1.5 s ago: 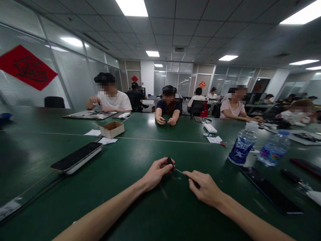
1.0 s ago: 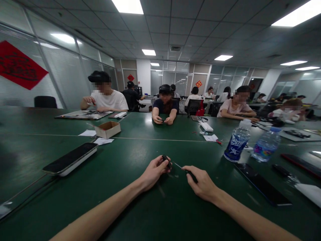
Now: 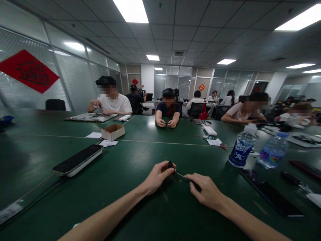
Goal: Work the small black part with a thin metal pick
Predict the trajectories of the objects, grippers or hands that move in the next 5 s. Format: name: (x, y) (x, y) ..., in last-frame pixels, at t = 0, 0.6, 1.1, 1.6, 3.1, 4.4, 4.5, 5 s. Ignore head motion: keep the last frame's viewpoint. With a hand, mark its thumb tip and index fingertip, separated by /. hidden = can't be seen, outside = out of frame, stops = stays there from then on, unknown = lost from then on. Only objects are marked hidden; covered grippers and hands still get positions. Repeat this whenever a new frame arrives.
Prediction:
left hand: (174, 168)/(177, 166) (179, 174)/(181, 174) (172, 167)/(176, 165) (173, 167)/(177, 165) (174, 167)/(177, 163) (176, 168)/(179, 163) (175, 167)/(177, 162) (177, 172)/(179, 164)
right hand: (191, 184)/(185, 177) (192, 179)/(186, 171) (191, 182)/(185, 176) stops

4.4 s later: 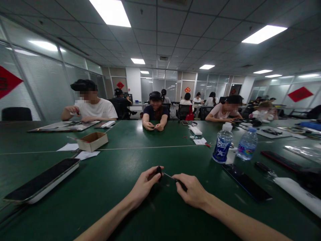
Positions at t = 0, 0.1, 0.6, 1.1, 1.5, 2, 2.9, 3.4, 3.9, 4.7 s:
left hand: (161, 174)/(164, 168) (160, 173)/(163, 167) (161, 178)/(164, 169) (160, 175)/(163, 170) (158, 174)/(161, 167) (159, 174)/(162, 167) (157, 172)/(161, 169) (157, 172)/(161, 167) (158, 174)/(162, 168) (155, 171)/(158, 168)

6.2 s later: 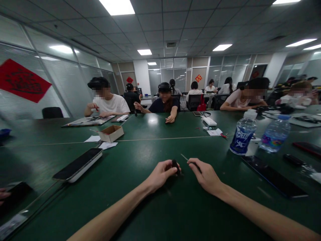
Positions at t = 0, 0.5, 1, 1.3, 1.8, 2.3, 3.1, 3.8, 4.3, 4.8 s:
small black part: (176, 167) (170, 162) (170, 162) (171, 164) (170, 163) (169, 162) (168, 159) (170, 160) stops
thin metal pick with black handle: (192, 163) (188, 171) (187, 173) (188, 173) (189, 172) (188, 171) (186, 168) (188, 170) stops
left hand: (176, 166)/(179, 164) (169, 159)/(173, 157) (170, 160)/(175, 159) (172, 162)/(175, 162) (172, 161)/(175, 161) (170, 160)/(174, 160) (169, 159)/(171, 155) (172, 162)/(174, 159) stops
right hand: (191, 165)/(188, 162) (189, 175)/(184, 170) (189, 177)/(182, 170) (190, 176)/(183, 170) (190, 176)/(183, 168) (189, 173)/(183, 164) (189, 172)/(185, 167) (190, 173)/(184, 169) stops

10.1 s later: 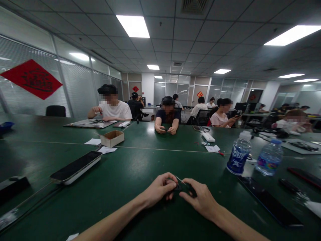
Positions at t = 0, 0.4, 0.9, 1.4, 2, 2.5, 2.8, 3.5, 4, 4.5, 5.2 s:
small black part: (179, 187) (180, 190) (180, 189) (179, 189) (177, 186) (171, 178) (170, 175) stops
left hand: (177, 184)/(178, 183) (179, 190)/(179, 185) (176, 187)/(180, 184) (177, 185)/(179, 184) (178, 189)/(179, 183) (173, 177)/(174, 174) (171, 174)/(173, 172) (171, 174)/(173, 168) (171, 173)/(173, 169) (171, 174)/(173, 168) (170, 174)/(171, 167)
right hand: (183, 195)/(182, 184) (183, 196)/(182, 189) (184, 195)/(182, 187) (183, 195)/(183, 188) (183, 193)/(182, 187) (186, 185)/(184, 185) (186, 185)/(184, 188) (186, 188)/(184, 186) stops

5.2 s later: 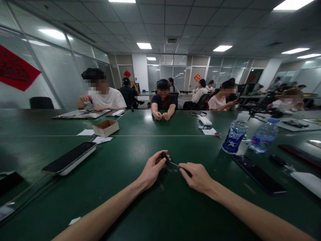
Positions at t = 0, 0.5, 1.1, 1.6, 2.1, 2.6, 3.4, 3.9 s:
small black part: (165, 158) (166, 158) (168, 162) (167, 161) (167, 161) (167, 161) (167, 161) (167, 165)
thin metal pick with black handle: (181, 168) (182, 167) (185, 172) (184, 171) (183, 171) (183, 169) (183, 170) (196, 157)
left hand: (166, 158)/(168, 151) (167, 158)/(169, 153) (170, 163)/(173, 160) (169, 161)/(171, 160) (168, 159)/(170, 158) (168, 159)/(170, 157) (168, 159)/(170, 158) (169, 161)/(171, 162)
right hand: (182, 170)/(179, 167) (183, 170)/(180, 169) (186, 175)/(184, 176) (184, 173)/(181, 173) (183, 172)/(180, 171) (183, 172)/(181, 173) (183, 173)/(180, 172) (197, 157)/(193, 158)

